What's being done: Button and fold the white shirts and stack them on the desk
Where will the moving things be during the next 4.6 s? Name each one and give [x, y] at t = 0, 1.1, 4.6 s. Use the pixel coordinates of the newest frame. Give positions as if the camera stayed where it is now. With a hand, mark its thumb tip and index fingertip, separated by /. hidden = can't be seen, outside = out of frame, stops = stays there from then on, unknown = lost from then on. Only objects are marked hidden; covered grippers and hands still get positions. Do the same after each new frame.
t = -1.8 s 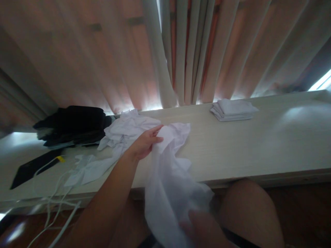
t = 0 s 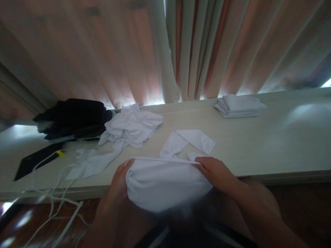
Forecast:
white shirt: [168, 180] [170, 172] [168, 187]
left hand: [139, 157]/[140, 163] [149, 164]/[149, 163] unknown
right hand: [195, 163]/[197, 169] [207, 134]/[205, 139] [188, 189]/[183, 190]

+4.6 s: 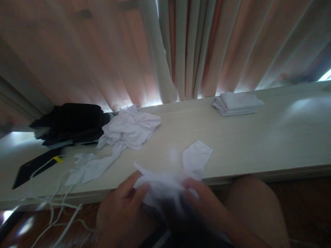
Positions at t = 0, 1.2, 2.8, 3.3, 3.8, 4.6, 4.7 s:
white shirt: [167, 189] [169, 191] [177, 178] [179, 159] [178, 163] [174, 150] [175, 150]
right hand: [187, 190]/[183, 191] [204, 180]/[198, 175] [225, 146]/[227, 154] unknown

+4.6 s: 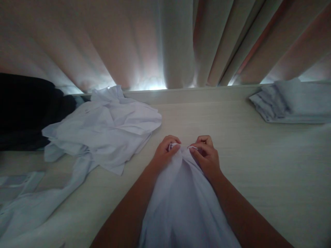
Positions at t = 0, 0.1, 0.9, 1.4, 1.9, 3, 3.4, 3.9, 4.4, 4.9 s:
white shirt: [185, 203] [186, 204] [186, 222] [188, 233] outside hidden hidden hidden hidden hidden
left hand: [179, 146]/[178, 149] [181, 146]/[179, 150] [180, 147]/[177, 156] [182, 151]/[181, 156] [201, 233]/[198, 240] outside outside outside outside outside
right hand: [190, 149]/[189, 148] [191, 148]/[189, 148] [179, 156]/[182, 155] [185, 154]/[184, 150] [214, 236]/[211, 226] outside unknown

